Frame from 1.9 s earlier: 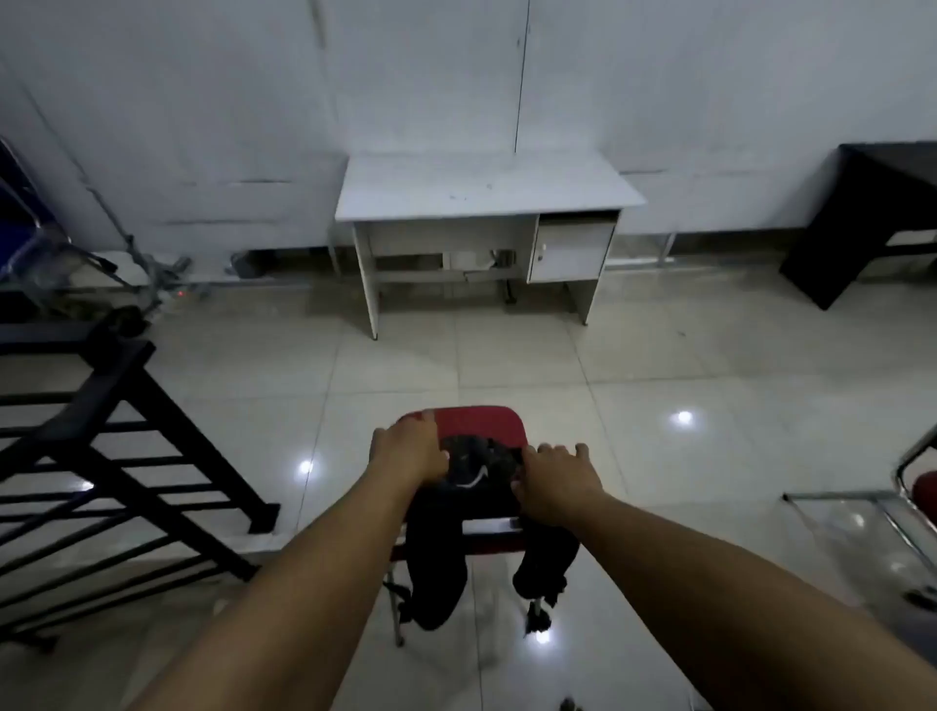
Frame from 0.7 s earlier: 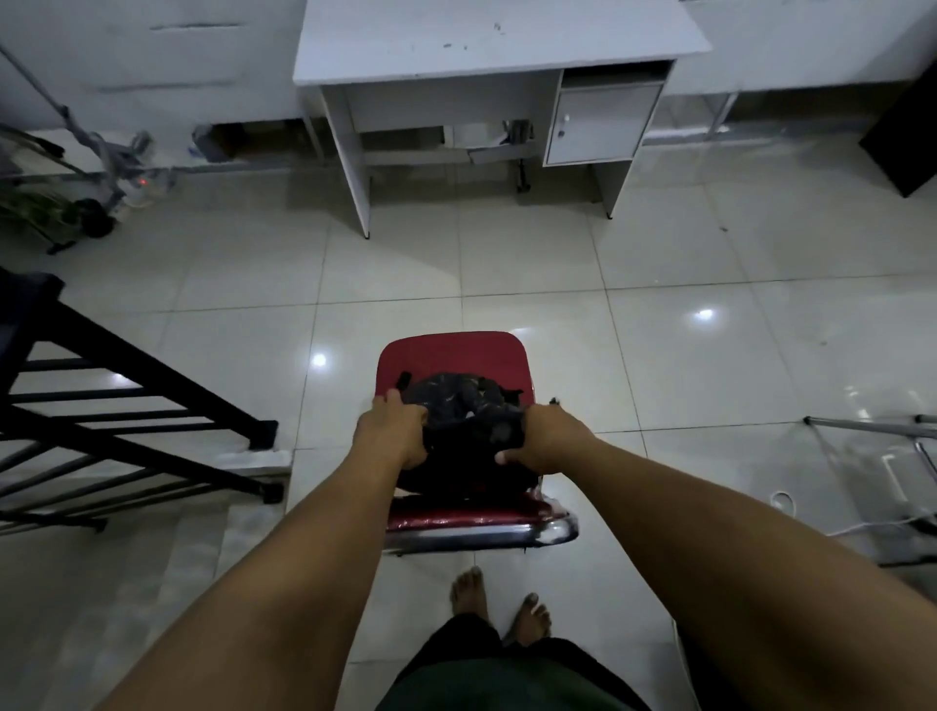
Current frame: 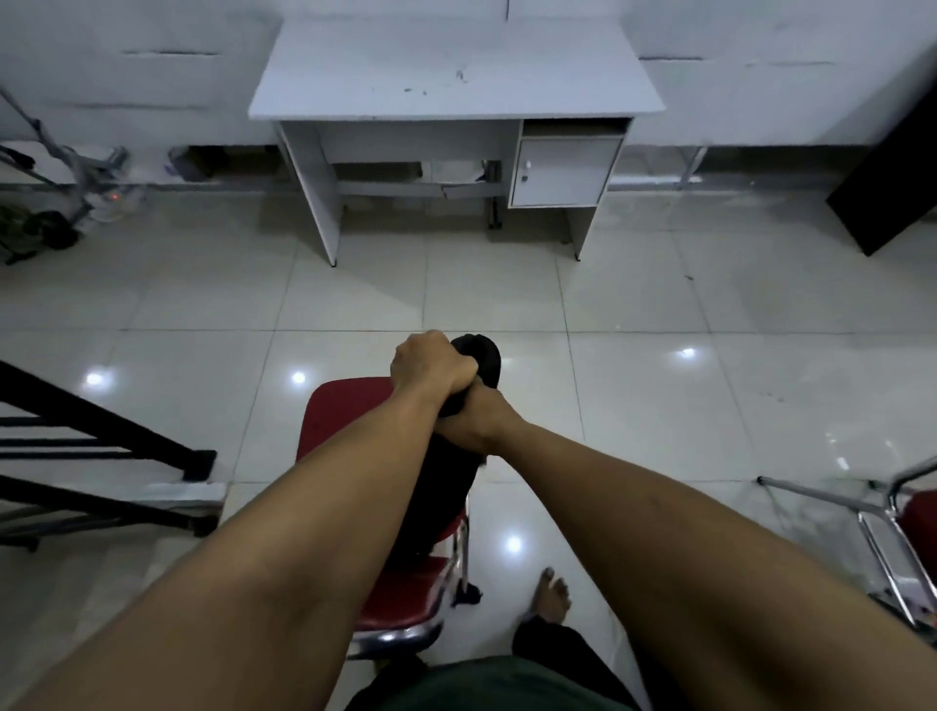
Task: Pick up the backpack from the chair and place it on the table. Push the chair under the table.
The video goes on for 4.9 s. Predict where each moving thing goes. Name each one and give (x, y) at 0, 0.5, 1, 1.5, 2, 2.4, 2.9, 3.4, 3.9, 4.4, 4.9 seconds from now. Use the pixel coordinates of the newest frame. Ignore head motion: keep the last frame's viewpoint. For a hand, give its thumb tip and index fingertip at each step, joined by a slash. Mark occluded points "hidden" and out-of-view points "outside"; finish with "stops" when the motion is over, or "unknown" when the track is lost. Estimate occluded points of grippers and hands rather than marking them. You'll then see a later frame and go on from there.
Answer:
black Nike backpack: (447, 462) (537, 384) (581, 309) (604, 146) (599, 19) (584, 15) (560, 26) (554, 43) (558, 20) outside outside
left hand: (453, 370)/(446, 368) (582, 277)/(577, 301) (574, 220)/(568, 210) outside/(610, 3) outside outside outside outside outside outside (563, 5)/(555, 1)
right hand: (413, 420)/(450, 389) (599, 317)/(589, 317) (666, 206)/(646, 192) (705, 15)/outside outside outside outside outside outside outside (602, 3)/(603, 1)

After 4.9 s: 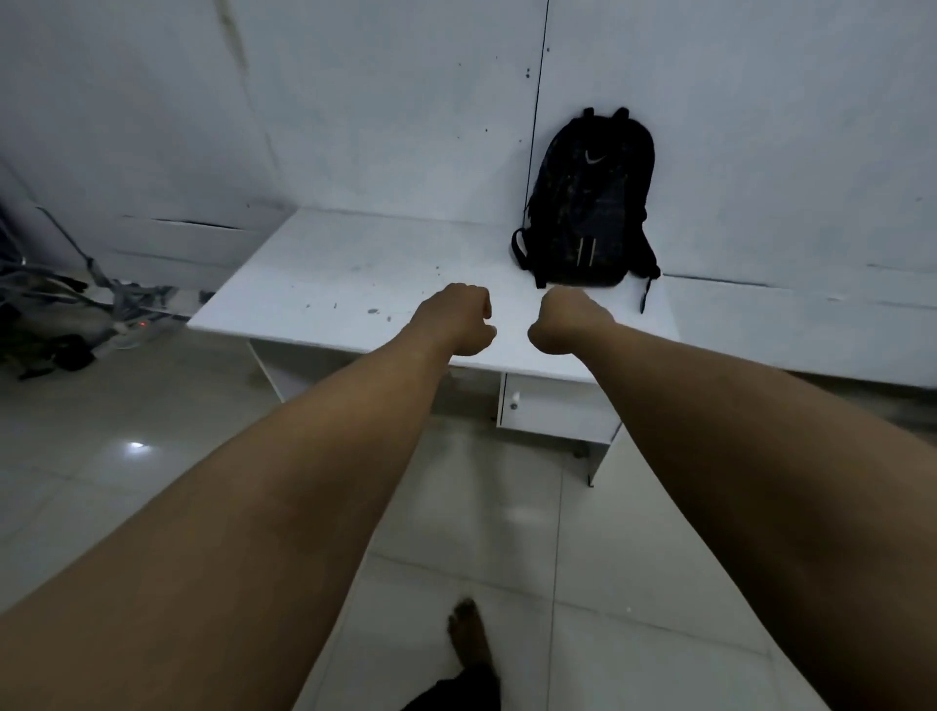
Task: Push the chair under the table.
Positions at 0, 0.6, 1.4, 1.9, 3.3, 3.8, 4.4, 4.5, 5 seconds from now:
left hand: (489, 324)/(485, 310) (389, 603)/(390, 583) outside outside outside outside outside outside outside
right hand: (549, 328)/(551, 324) (468, 615)/(477, 616) outside outside unknown

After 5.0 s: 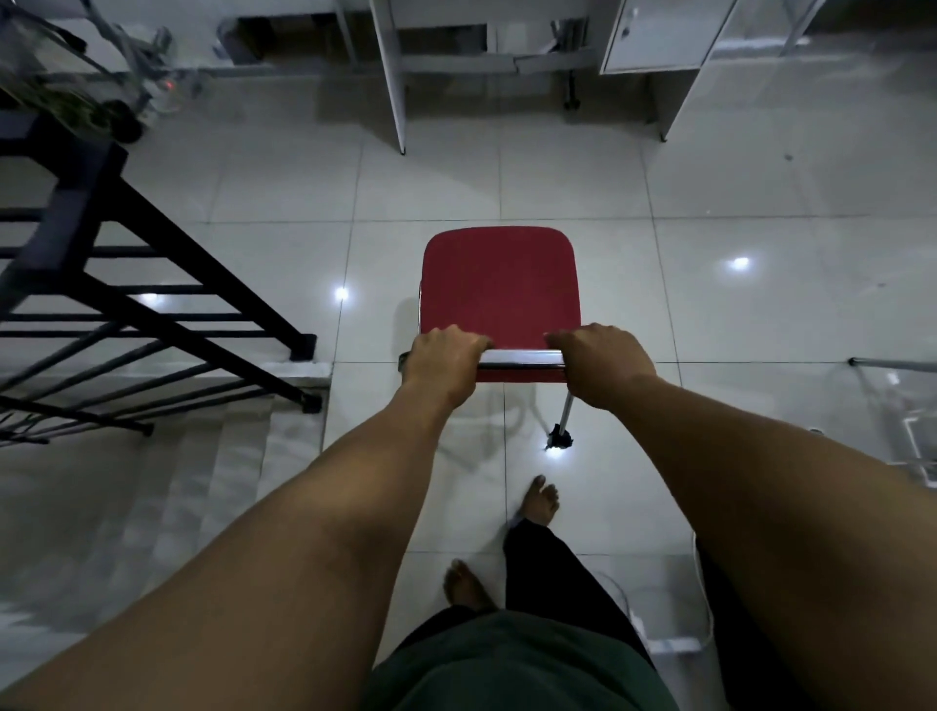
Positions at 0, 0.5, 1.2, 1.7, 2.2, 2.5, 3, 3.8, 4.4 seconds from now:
red chair with chrome frame: (501, 312) (500, 295) (502, 219) (504, 164) (504, 114) (504, 87) (505, 52) (513, 50) (512, 46)
left hand: (463, 365)/(491, 342) (455, 330)/(484, 308) (476, 212)/(491, 190) (479, 128)/(493, 110) (481, 49)/(497, 34) (487, 13)/outside outside outside outside
right hand: (577, 368)/(550, 349) (574, 341)/(555, 327) (568, 206)/(552, 203) (558, 121)/(546, 112) (553, 42)/(546, 35) (552, 5)/outside outside outside outside

